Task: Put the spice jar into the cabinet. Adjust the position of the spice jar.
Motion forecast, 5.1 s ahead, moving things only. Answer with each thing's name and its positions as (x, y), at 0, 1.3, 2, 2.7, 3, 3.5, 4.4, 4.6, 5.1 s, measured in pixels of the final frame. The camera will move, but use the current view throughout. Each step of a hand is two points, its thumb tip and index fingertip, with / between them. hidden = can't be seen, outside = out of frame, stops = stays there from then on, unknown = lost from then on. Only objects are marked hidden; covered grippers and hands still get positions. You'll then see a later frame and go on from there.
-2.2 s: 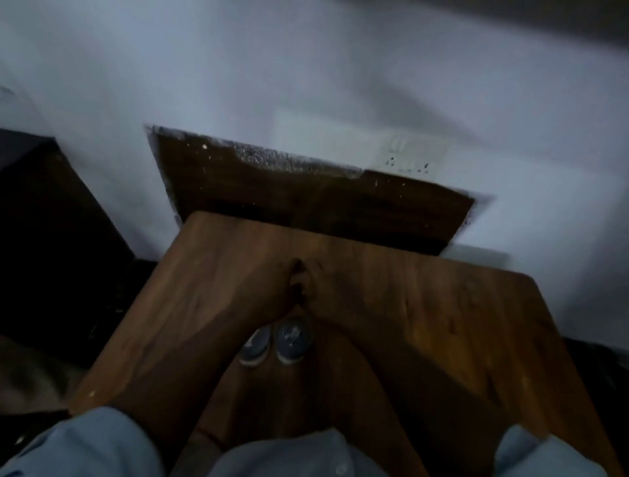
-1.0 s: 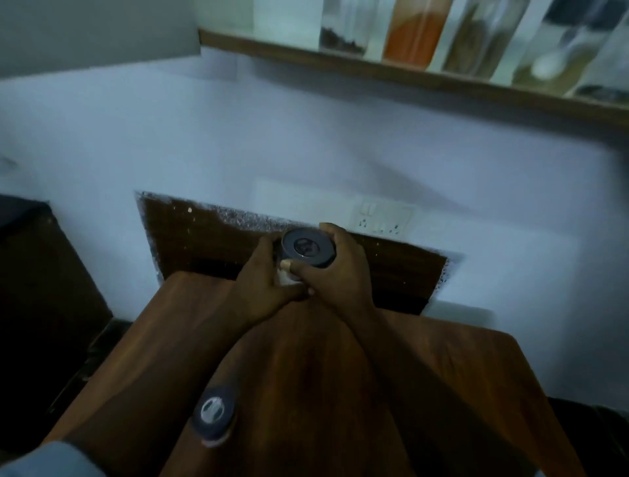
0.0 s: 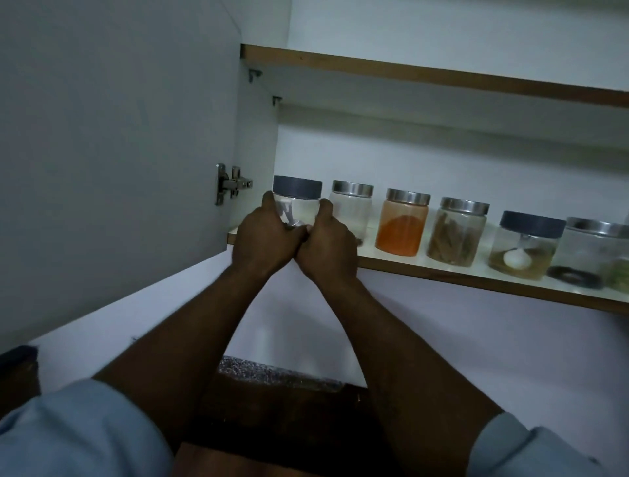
grey-lidded black pepper jar: (295, 207) hidden hidden (313, 200) (313, 200) (313, 200) (313, 200) (313, 200) hidden
grey-lidded jar of tan powder: hidden hidden outside (274, 194) (274, 202) (274, 200) (274, 202) (274, 202) hidden
left hand: (307, 224)/(280, 197) outside outside/(225, 452) (297, 211)/(256, 180) (281, 214)/(250, 200) (270, 216)/(252, 210) (434, 267)/(428, 266) (529, 285)/(528, 283) outside
right hand: (301, 231)/(326, 198) outside outside (280, 230)/(286, 200) (280, 216)/(294, 212) (283, 219)/(295, 215) (437, 290)/(431, 262) (535, 307)/(530, 275) outside

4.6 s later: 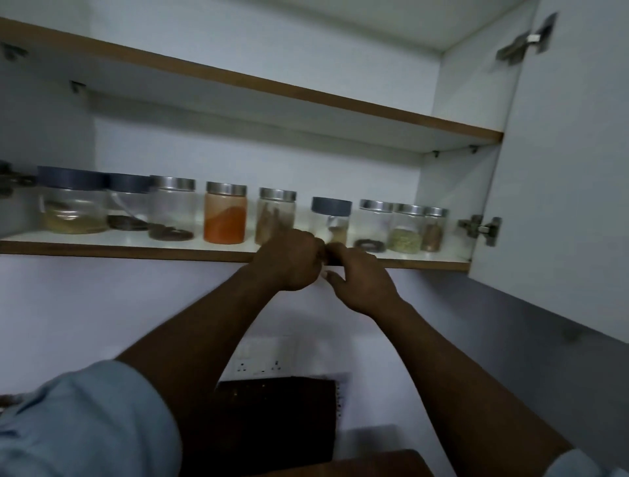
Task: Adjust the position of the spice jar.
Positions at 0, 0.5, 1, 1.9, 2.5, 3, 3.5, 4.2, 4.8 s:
left hand: (319, 255)/(323, 254) (438, 249)/(431, 251) (450, 269)/(435, 261) (453, 267)/(437, 259) (455, 264)/(439, 255) (457, 263)/(440, 254) (419, 239)/(406, 249) (431, 240)/(392, 217) (429, 240)/(388, 221)
right hand: (326, 272)/(324, 247) (455, 214)/(450, 206) (436, 221)/(418, 204) (437, 222)/(427, 205) (429, 222)/(437, 207) (431, 223)/(437, 209) (430, 204)/(425, 189) (407, 221)/(396, 201) (400, 214)/(399, 196)

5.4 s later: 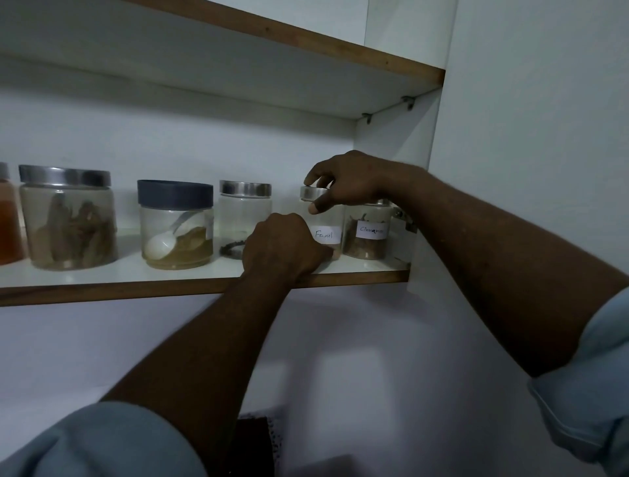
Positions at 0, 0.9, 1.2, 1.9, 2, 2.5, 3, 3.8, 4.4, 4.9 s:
grey-lidded garam masala jar: (176, 224) (176, 224) (176, 224) (176, 224) (176, 224) (176, 224) (176, 224) (163, 217) (184, 222) (185, 224)
steel-lidded black pepper jar: (244, 217) (234, 210) (232, 219) (237, 220) (237, 221) (234, 221) (244, 221) (230, 227) stops
steel-lidded fennel jar: (322, 223) (302, 224) stops
left hand: (336, 246)/(298, 243) (265, 243)/(241, 255) (269, 248)/(219, 222) (279, 255)/(237, 230) (281, 254)/(235, 230) (272, 251)/(237, 230) (270, 252)/(236, 234) (159, 246)/(136, 259) (184, 260)/(142, 216) (187, 255)/(153, 215)
right hand: (309, 207)/(306, 181) (244, 205)/(228, 162) (218, 199)/(261, 182) (247, 207)/(258, 181) (244, 203)/(258, 174) (257, 203)/(254, 182) (268, 204)/(258, 183) (181, 178)/(180, 138) (160, 210)/(186, 184) (191, 211)/(197, 188)

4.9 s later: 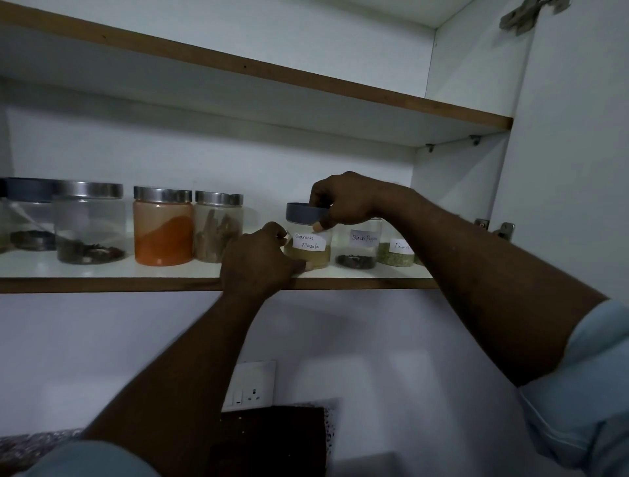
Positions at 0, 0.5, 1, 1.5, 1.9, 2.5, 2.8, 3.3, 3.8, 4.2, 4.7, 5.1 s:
steel-lidded red chilli powder jar: (163, 226) (163, 226) (163, 226) (163, 226) (163, 226) (163, 226) (163, 226) (163, 226) (155, 223) (180, 224) (203, 231) (203, 229)
steel-lidded jar of cinnamon sticks: (218, 226) (218, 226) (218, 226) (218, 228) (240, 228) (256, 232) (256, 232) (254, 233) (244, 238) stops
left hand: (310, 260)/(281, 229) (304, 259)/(279, 229) (297, 261)/(281, 241) (227, 256)/(202, 248) (260, 254)/(212, 230) (255, 248)/(225, 263) (257, 250)/(227, 263) (235, 252)/(214, 271) (154, 246)/(114, 234) (186, 249)/(150, 236) (193, 262)/(179, 236) (191, 263)/(178, 239)
right hand: (314, 227)/(314, 209) (319, 228)/(313, 208) (316, 226)/(307, 196) (228, 215)/(206, 179) (219, 216)/(236, 190) (235, 217)/(265, 198) (234, 218)/(267, 199) (222, 198)/(259, 168) (150, 220)/(128, 173) (135, 207)/(183, 192) (165, 207)/(208, 196) (166, 206)/(208, 194)

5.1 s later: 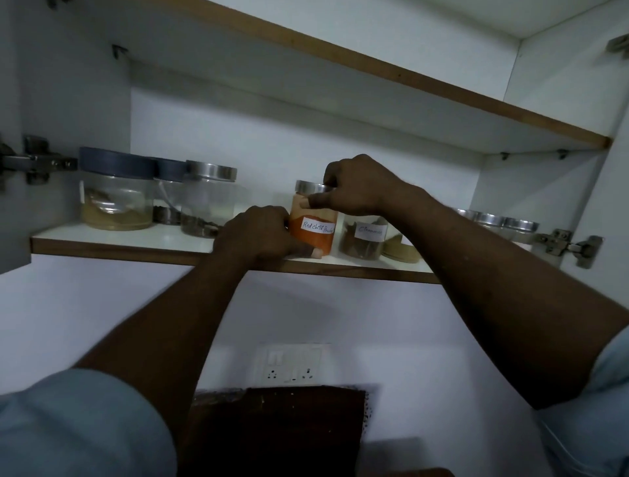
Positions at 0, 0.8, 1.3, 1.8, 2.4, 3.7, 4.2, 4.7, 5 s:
steel-lidded cloves jar: (208, 199) (208, 199) (194, 196) (219, 201) (243, 207) (248, 210) stops
left hand: (316, 250)/(290, 226) (328, 245)/(289, 228) (205, 219)/(182, 227) (218, 223)/(184, 203) (236, 237)/(212, 209) (246, 235)/(226, 215) (246, 232)/(230, 213) (247, 232)/(227, 214) (207, 211)/(205, 206)
right hand: (304, 197)/(328, 187) (301, 185)/(334, 143) (213, 215)/(220, 172) (201, 212)/(233, 191) (232, 230)/(251, 203) (232, 282)/(264, 238) (229, 289)/(261, 236) (235, 297)/(268, 251) (247, 305)/(273, 253)

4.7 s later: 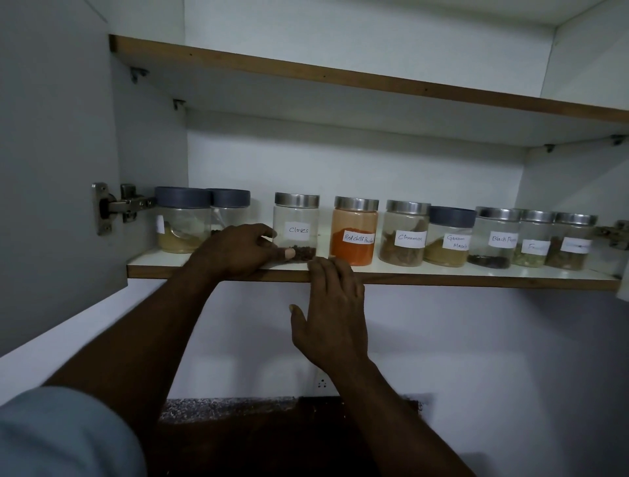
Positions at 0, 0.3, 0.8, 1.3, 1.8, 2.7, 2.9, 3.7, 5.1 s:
grey-lidded black pepper jar: (230, 211) (230, 211) (238, 210) (250, 210) (244, 224) (237, 222) stops
left hand: (294, 247)/(274, 232) (258, 231)/(256, 227) (254, 209)/(227, 177) (269, 206)/(229, 182) (252, 213)/(242, 193) (257, 226)/(221, 183) (256, 225)/(216, 187) (262, 240)/(216, 209) (252, 237)/(210, 222)
right hand: (288, 307)/(314, 264) (299, 314)/(318, 265) stops

